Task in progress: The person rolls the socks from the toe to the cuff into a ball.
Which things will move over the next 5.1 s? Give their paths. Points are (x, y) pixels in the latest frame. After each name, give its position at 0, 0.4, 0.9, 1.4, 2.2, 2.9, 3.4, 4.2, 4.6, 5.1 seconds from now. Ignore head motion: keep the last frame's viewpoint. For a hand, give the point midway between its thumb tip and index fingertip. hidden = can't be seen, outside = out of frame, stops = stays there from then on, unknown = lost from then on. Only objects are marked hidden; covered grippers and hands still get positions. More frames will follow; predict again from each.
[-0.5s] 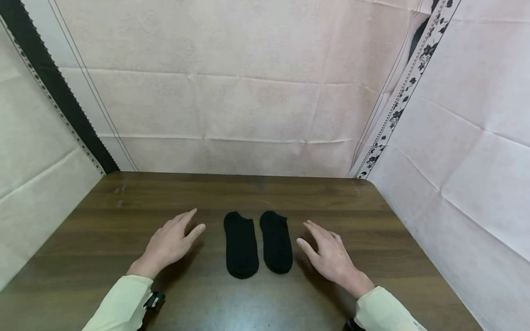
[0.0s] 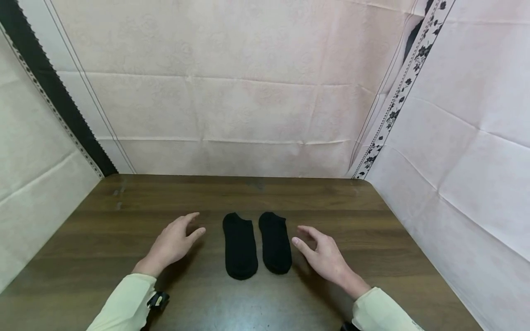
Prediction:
left hand: (199, 221) (205, 219) (210, 219) (214, 219) (220, 217) (224, 217) (225, 219) stops
right hand: (293, 233) (288, 239) (278, 247) (272, 251) (263, 255) (257, 260) (251, 266) (247, 266) (247, 272) (249, 272)

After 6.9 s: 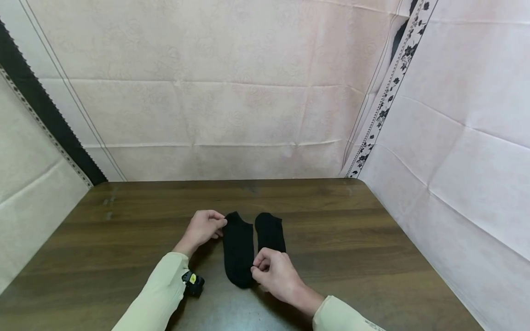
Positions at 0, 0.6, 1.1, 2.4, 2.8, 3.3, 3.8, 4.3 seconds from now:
black ankle sock: (238, 249) (249, 243) (264, 241) (272, 240) stops
left hand: (224, 222) (232, 214) (246, 212) (258, 211) (259, 213) (259, 216) (257, 218) (255, 228)
right hand: (251, 270) (261, 262) (273, 258) (281, 256) (281, 257) (281, 258) (281, 259) (284, 262)

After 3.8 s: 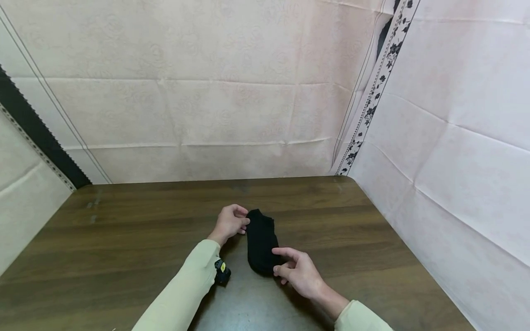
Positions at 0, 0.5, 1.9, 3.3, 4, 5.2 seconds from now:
left hand: (247, 218) (244, 228) (257, 275) (259, 273) (260, 269) (256, 268)
right hand: (271, 259) (274, 262) (266, 276) (265, 270) (263, 276) (265, 268)

